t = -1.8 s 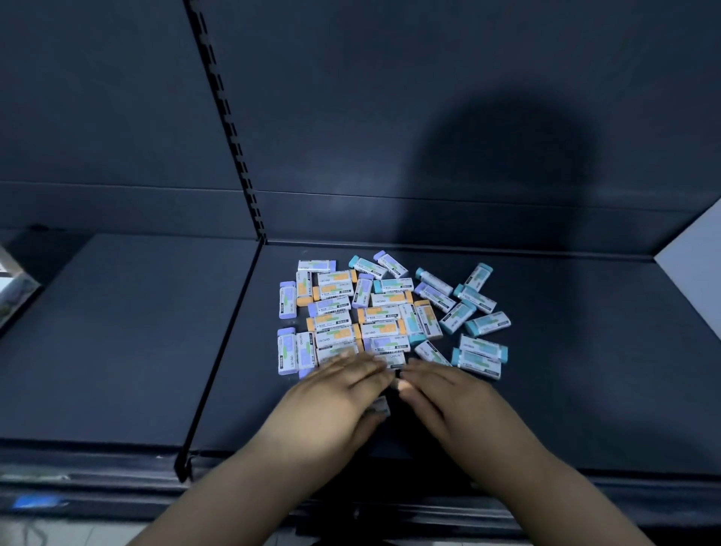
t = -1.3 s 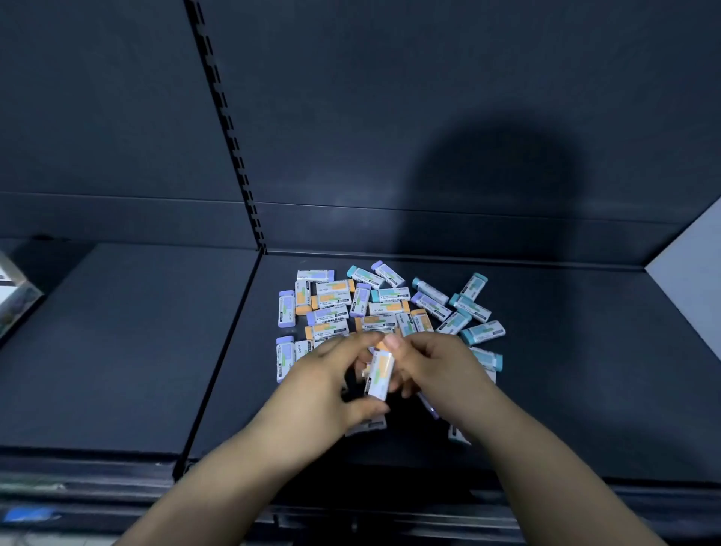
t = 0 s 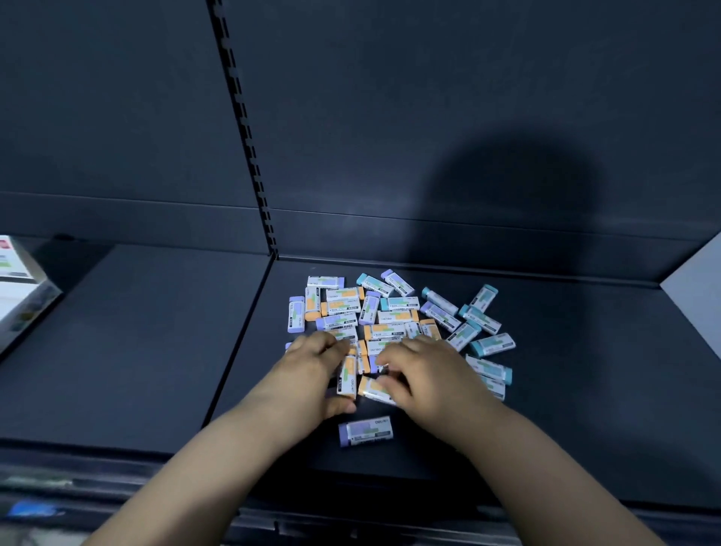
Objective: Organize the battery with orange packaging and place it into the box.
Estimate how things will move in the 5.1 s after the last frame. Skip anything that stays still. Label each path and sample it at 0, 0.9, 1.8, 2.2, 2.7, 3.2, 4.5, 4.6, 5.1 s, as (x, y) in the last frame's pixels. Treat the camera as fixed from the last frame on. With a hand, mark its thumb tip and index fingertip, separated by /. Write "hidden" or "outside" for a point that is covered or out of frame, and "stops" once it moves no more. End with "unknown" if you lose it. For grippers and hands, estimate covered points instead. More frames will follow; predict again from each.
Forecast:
orange-ended white pack: (348, 376) (369, 369) (368, 368) (249, 366) (91, 363) outside outside outside outside
orange-ended white pack: (377, 391) (395, 375) (387, 366) (264, 367) (86, 367) outside outside outside outside
left hand: (363, 394)/(359, 323) (379, 387)/(379, 320) (380, 390)/(373, 335) (255, 402)/(268, 334) (104, 402)/(124, 327) outside/(8, 315) outside outside outside
right hand: (377, 371)/(376, 354) (396, 389)/(366, 324) (378, 386)/(368, 333) (265, 394)/(280, 337) (93, 395)/(128, 335) outside/(21, 311) outside outside outside

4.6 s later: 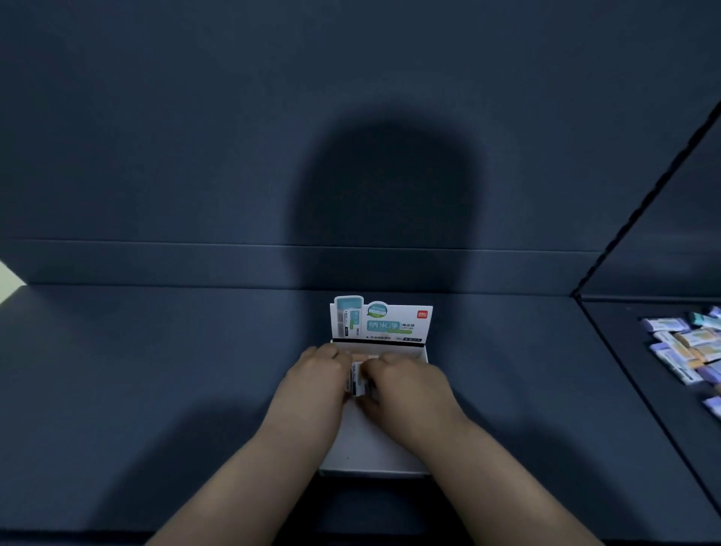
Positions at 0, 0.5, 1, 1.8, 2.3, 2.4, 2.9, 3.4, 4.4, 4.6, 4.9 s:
left hand: (347, 370)/(346, 363) (343, 370)/(350, 362) (344, 413)/(350, 387) (690, 456)/(661, 404) outside outside outside outside outside outside outside
right hand: (357, 381)/(364, 365) (354, 377)/(355, 361) (390, 367)/(393, 329) outside/(704, 421) outside outside outside outside outside outside outside

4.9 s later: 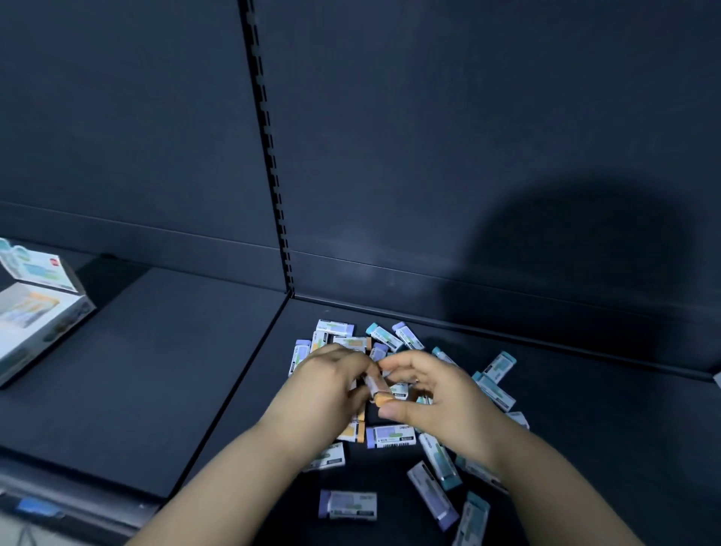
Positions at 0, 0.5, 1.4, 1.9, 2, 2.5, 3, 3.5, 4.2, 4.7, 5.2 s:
orange-ended white pack: (379, 388) (403, 387) (431, 395) (443, 411) (445, 426) (442, 434) (415, 428) (445, 406) (451, 456) (448, 458) (353, 440)
orange-ended white pack: hidden hidden (395, 398) (414, 421) (402, 436) (402, 432) (394, 427) (383, 440) (428, 465) (427, 468) (323, 443)
left hand: (368, 392)/(383, 386) (380, 371)/(386, 363) (388, 374)/(397, 365) (397, 418)/(424, 421) (387, 426)/(419, 436) (410, 449)/(426, 377) (413, 448)/(413, 371) (400, 459)/(410, 377) (441, 479)/(445, 397) (441, 486)/(438, 401) (342, 473)/(356, 384)
right hand: (372, 412)/(373, 366) (392, 416)/(395, 348) (412, 410)/(413, 349) (423, 434)/(427, 365) (427, 446)/(428, 373) (427, 458)/(425, 382) (404, 456)/(402, 380) (459, 388)/(442, 396) (442, 428)/(435, 404) (439, 486)/(432, 411) (342, 462)/(342, 382)

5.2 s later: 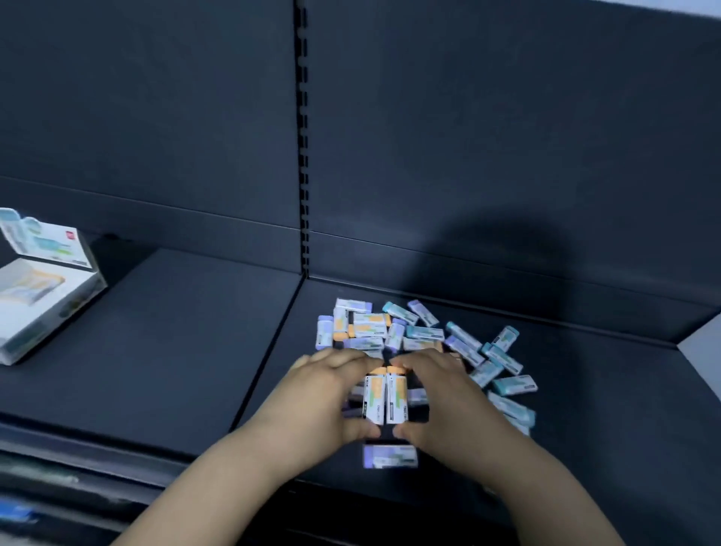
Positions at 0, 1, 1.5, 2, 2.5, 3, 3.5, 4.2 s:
orange-ended white pack: (397, 395) (136, 362) (36, 314) (55, 293) (78, 297) (84, 298) (76, 291) (76, 291)
orange-ended white pack: (374, 396) (118, 360) (20, 304) (44, 293) (63, 299) (62, 294) stops
left hand: (389, 424)/(396, 346) (84, 406)/(130, 342) (2, 312)/(36, 251) (28, 296)/(61, 257) (16, 340)/(32, 314) (41, 289)/(72, 272) outside/(12, 314) (75, 372)/(90, 340)
right hand: (387, 416)/(383, 344) (99, 383)/(114, 314) outside/(19, 266) (25, 287)/(44, 254) (35, 328)/(57, 310) (48, 332)/(57, 313) (8, 310)/(35, 295) (104, 378)/(123, 352)

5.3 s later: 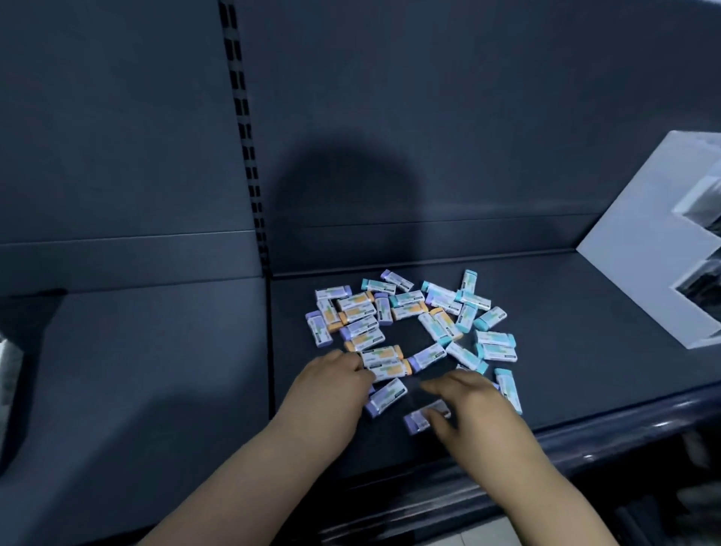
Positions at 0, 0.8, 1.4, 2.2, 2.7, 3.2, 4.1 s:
orange-ended white pack: (390, 370) (394, 358) (354, 363) (358, 367) (354, 373) (320, 416) outside
orange-ended white pack: (382, 356) (382, 356) (381, 351) (385, 363) (372, 371) (344, 408) outside
left hand: (364, 382)/(376, 371) (376, 357)/(375, 361) (356, 357)/(342, 341) (374, 380)/(363, 323) (368, 387)/(363, 321) (326, 455)/(328, 379) outside
right hand: (426, 413)/(418, 384) (454, 342)/(435, 322) (390, 341)/(377, 329) (385, 385)/(386, 342) (373, 396)/(357, 336) (343, 432)/(327, 372) outside

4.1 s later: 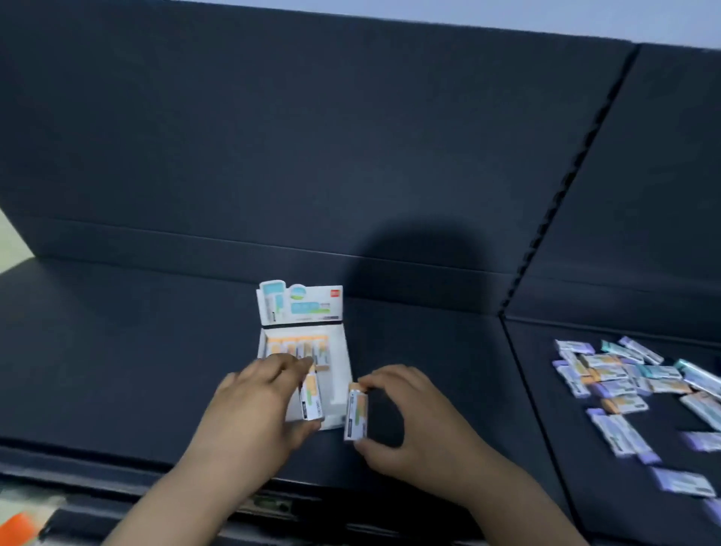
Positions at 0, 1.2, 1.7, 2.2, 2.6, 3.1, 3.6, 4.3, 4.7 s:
orange-ended white pack: (310, 394) (250, 402) (255, 404) (253, 403) (252, 403) (250, 402) (250, 402) hidden hidden
orange-ended white pack: (356, 412) (322, 376) (323, 370) (325, 369) (327, 372) (327, 372) (327, 372) hidden hidden
left hand: (316, 448)/(309, 375) (251, 418)/(261, 390) (252, 413)/(252, 390) (247, 400)/(258, 389) (266, 381)/(272, 353) (437, 426)/(434, 393) outside/(694, 520) (633, 406)/(624, 397) (609, 401)/(605, 372)
right hand: (350, 440)/(351, 375) (313, 391)/(321, 352) (330, 375)/(331, 355) (332, 376)/(332, 353) (322, 353)/(343, 328) (448, 421)/(459, 397) outside outside outside

